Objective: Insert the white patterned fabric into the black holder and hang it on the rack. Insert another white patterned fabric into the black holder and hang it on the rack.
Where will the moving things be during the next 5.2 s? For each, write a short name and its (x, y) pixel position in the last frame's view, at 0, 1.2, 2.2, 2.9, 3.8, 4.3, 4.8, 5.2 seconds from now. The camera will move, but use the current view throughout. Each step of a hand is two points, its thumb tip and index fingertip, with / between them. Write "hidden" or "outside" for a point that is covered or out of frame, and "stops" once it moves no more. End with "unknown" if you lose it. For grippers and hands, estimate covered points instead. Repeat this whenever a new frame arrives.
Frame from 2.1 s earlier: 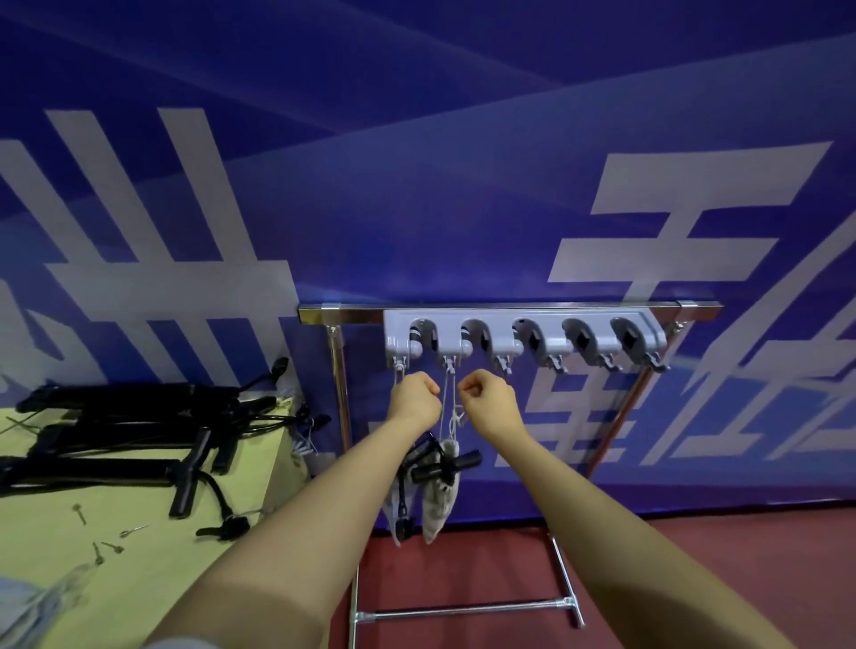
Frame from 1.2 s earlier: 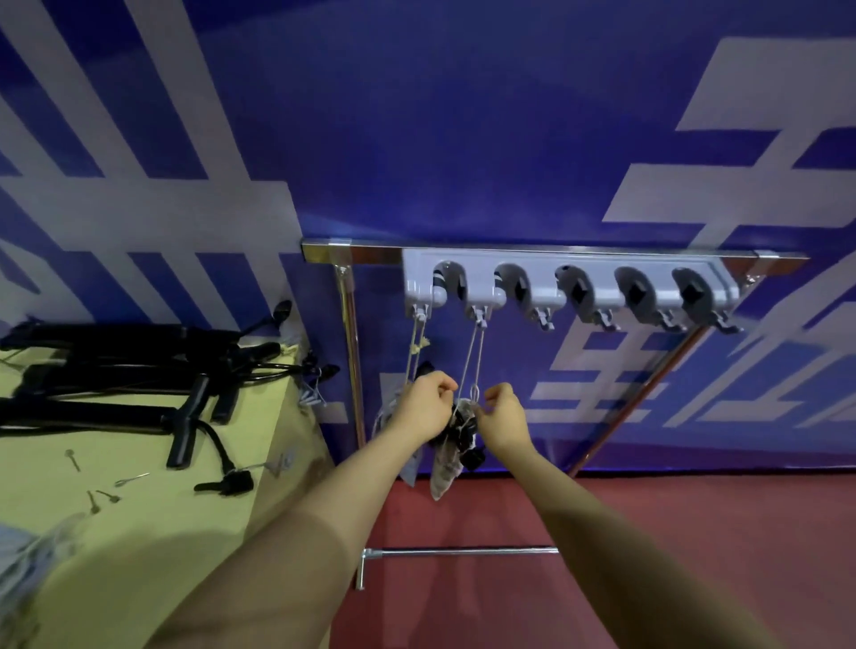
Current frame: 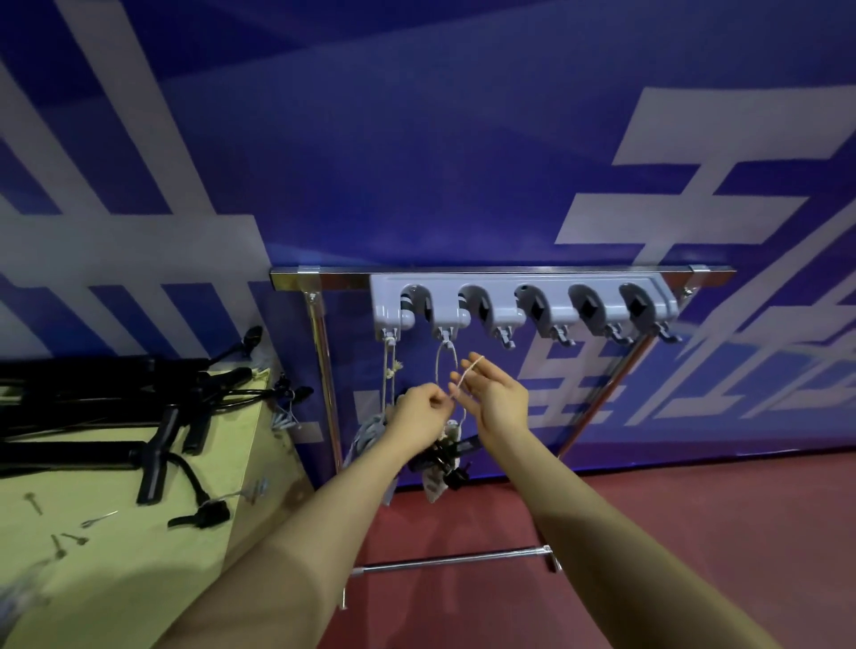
white patterned drawstring bag with black pump: (440, 463) (421, 463) (421, 463) (421, 463) (421, 463) (421, 463) hidden hidden
small metal inflation needle: (75, 538) (75, 538) hidden hidden outside hidden hidden hidden
left hand: (453, 399)/(450, 408) (331, 415)/(345, 418) outside outside outside outside outside outside
right hand: (466, 377)/(466, 360) (383, 412)/(376, 422) outside outside outside/(4, 526) outside (31, 474)/(54, 431) (51, 467)/(63, 439)

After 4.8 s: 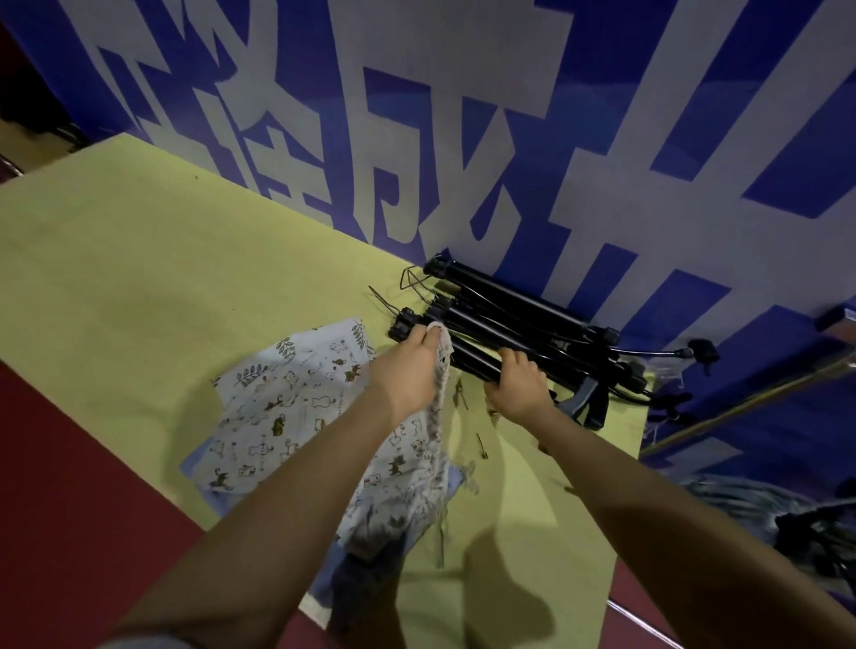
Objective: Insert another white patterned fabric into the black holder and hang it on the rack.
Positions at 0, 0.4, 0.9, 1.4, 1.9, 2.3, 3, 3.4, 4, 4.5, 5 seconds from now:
white patterned drawstring bag: (399, 462) (394, 428) (385, 466) (374, 507) (372, 519) (370, 506) (371, 504) (370, 507) (347, 480) (341, 477) (356, 509)
black hand pump: (488, 367) (484, 364) (498, 350) (536, 362) (552, 365) (536, 367) (511, 407) (499, 368) (462, 275) (446, 243) (463, 251)
left hand: (417, 372)/(433, 323) (403, 369)/(417, 324) (390, 364)/(412, 325) (388, 353)/(384, 284) (399, 361)/(428, 292) (388, 349)/(405, 351) (385, 357)/(408, 324) (428, 374)/(433, 346) (426, 335)/(398, 328) (414, 320)/(387, 312) (426, 328)/(399, 321)
right hand: (487, 380)/(500, 349) (483, 375)/(489, 353) (475, 364)/(505, 331) (515, 383)/(530, 350) (529, 381)/(540, 350) (511, 380)/(525, 350) (489, 417)/(492, 393) (475, 377)/(470, 352) (429, 374)/(443, 330) (459, 338)/(456, 354) (445, 265)/(460, 224)

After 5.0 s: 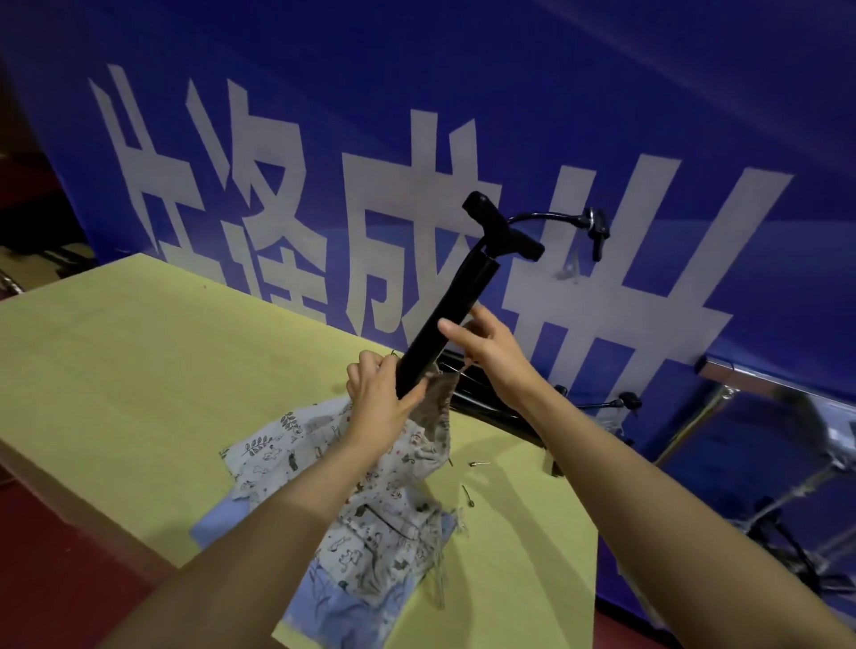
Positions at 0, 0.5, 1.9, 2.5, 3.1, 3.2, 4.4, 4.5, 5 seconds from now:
white patterned drawstring bag: (399, 462) (396, 466) (401, 438) (404, 413) (400, 420) (398, 424) (803, 598) outside outside
black hand pump: (447, 318) (451, 359) (424, 341) (428, 313) (446, 308) (444, 304) (785, 389) (808, 437) outside
left hand: (423, 375)/(401, 373) (366, 417)/(384, 376) (414, 328)/(409, 305) (419, 315)/(407, 308) (440, 306)/(419, 295) (437, 306)/(416, 296) (788, 403)/(720, 342) (832, 474)/(770, 380) outside
right hand: (439, 321)/(445, 299) (441, 350)/(450, 334) (456, 322)/(455, 317) (463, 227)/(466, 256) (463, 200)/(460, 229) (463, 195)/(465, 225) outside outside outside

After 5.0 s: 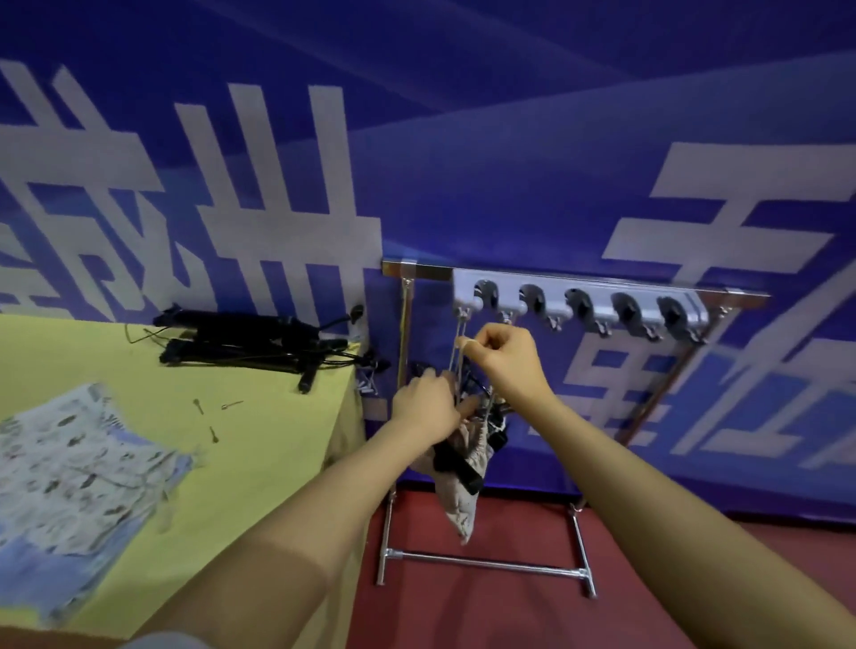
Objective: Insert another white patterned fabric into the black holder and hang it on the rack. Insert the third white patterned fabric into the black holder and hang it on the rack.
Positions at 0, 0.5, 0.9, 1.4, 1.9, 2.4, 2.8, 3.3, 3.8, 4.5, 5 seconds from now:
white patterned drawstring bag: (463, 482) (532, 460) (553, 422) (540, 406) (535, 416) (535, 416) hidden hidden hidden hidden hidden
black hand pump: (459, 463) (527, 473) (543, 424) (529, 422) (518, 408) (518, 408) hidden hidden hidden hidden hidden
white patterned drawstring bag: (74, 482) (74, 482) (74, 482) (74, 482) (74, 482) (74, 482) (74, 482) (100, 494) (148, 466) (159, 430) (166, 436)
small metal inflation needle: (213, 434) (213, 434) (213, 434) (213, 434) (213, 434) (213, 434) (213, 434) (213, 434) (213, 434) (212, 430) (193, 391)
left hand: (479, 393)/(447, 384) (526, 385)/(528, 399) (550, 333)/(553, 344) (542, 339)/(543, 351) (494, 337)/(499, 342) (320, 368)/(326, 375) (154, 428)/(169, 431) (145, 467)/(136, 461) (118, 428)/(132, 392) (133, 397)/(101, 341) (131, 403)/(133, 348)
right hand: (461, 336)/(484, 358) (544, 374)/(563, 382) (574, 324)/(577, 333) (559, 336)/(561, 347) (520, 349)/(522, 363) (360, 370)/(356, 378) (221, 415)/(215, 423) (169, 461)/(161, 449) (160, 387)/(153, 393) (204, 439)/(216, 432) (191, 394)/(195, 393)

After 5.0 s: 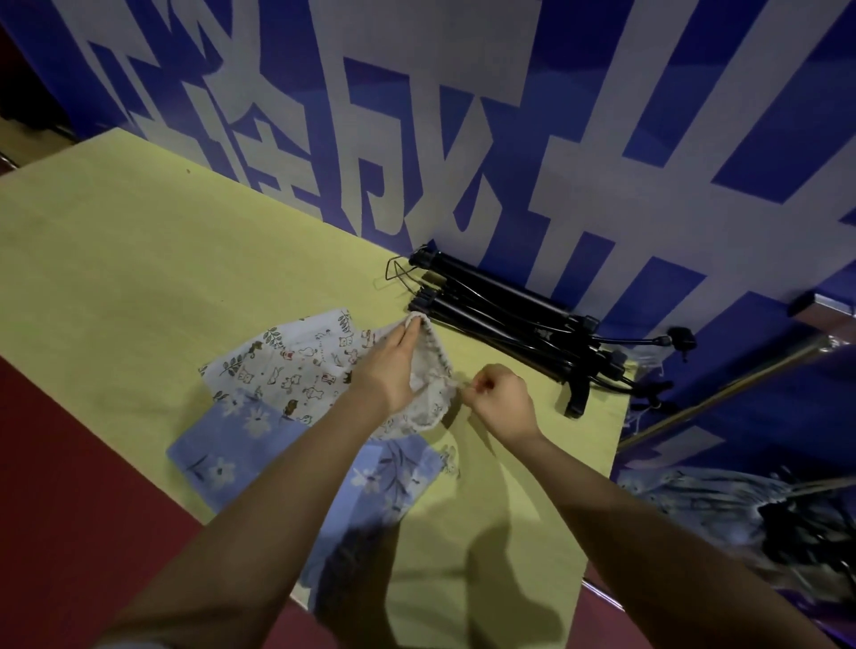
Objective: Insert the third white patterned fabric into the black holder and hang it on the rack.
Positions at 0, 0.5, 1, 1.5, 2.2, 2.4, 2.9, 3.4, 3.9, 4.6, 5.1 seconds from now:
white patterned drawstring bag: (388, 385) (375, 383) (374, 368) (361, 370) (369, 364) (371, 359) (391, 357) (390, 368) (382, 376) (400, 357) (412, 347)
black hand pump: (506, 292) (506, 292) (508, 300) (511, 301) (529, 297) (544, 310) (551, 340) (547, 362) (525, 356) (484, 247) (448, 216)
left hand: (404, 381)/(415, 311) (388, 379)/(411, 310) (435, 337)/(442, 295) (436, 332)/(438, 287) (414, 348)/(423, 297) (410, 344)/(419, 290) (407, 343)/(424, 289) (417, 339)/(422, 286) (430, 365)/(448, 291) (445, 297)/(421, 295) (417, 275)/(390, 282)
right hand: (462, 390)/(471, 394) (421, 359)/(418, 367) (503, 305)/(515, 284) (509, 304)/(513, 282) (527, 309)/(536, 271) (542, 324)/(543, 281) (550, 366)/(551, 334) (549, 383)/(539, 334) (532, 361)/(513, 331) (498, 327)/(504, 314) (474, 299)/(474, 315)

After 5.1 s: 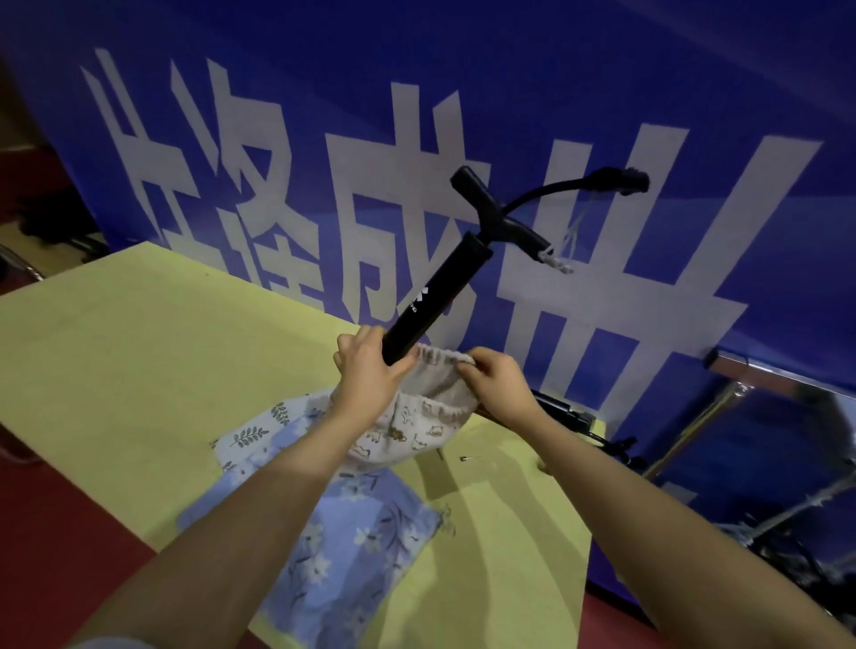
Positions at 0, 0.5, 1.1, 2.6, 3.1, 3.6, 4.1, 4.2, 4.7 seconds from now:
white patterned drawstring bag: (405, 418) (405, 427) (393, 428) (442, 424) (460, 410) (451, 418) (471, 392) (489, 393) (752, 486)
black hand pump: (435, 300) (447, 329) (443, 343) (450, 324) (475, 331) (486, 342) (509, 319) (531, 319) (791, 386)
left hand: (414, 342)/(393, 349) (423, 371)/(404, 363) (398, 363)/(402, 321) (397, 341)/(430, 285) (414, 334)/(456, 284) (474, 311)/(459, 312) (517, 291)/(488, 257) (545, 294)/(514, 251) (748, 355)/(701, 304)
right hand: (459, 361)/(459, 374) (435, 320)/(444, 314) (421, 333)/(441, 342) (501, 323)/(490, 331) (556, 280)/(537, 283) (519, 223)/(511, 249) (550, 123)/(518, 158) (588, 113)/(553, 146) outside

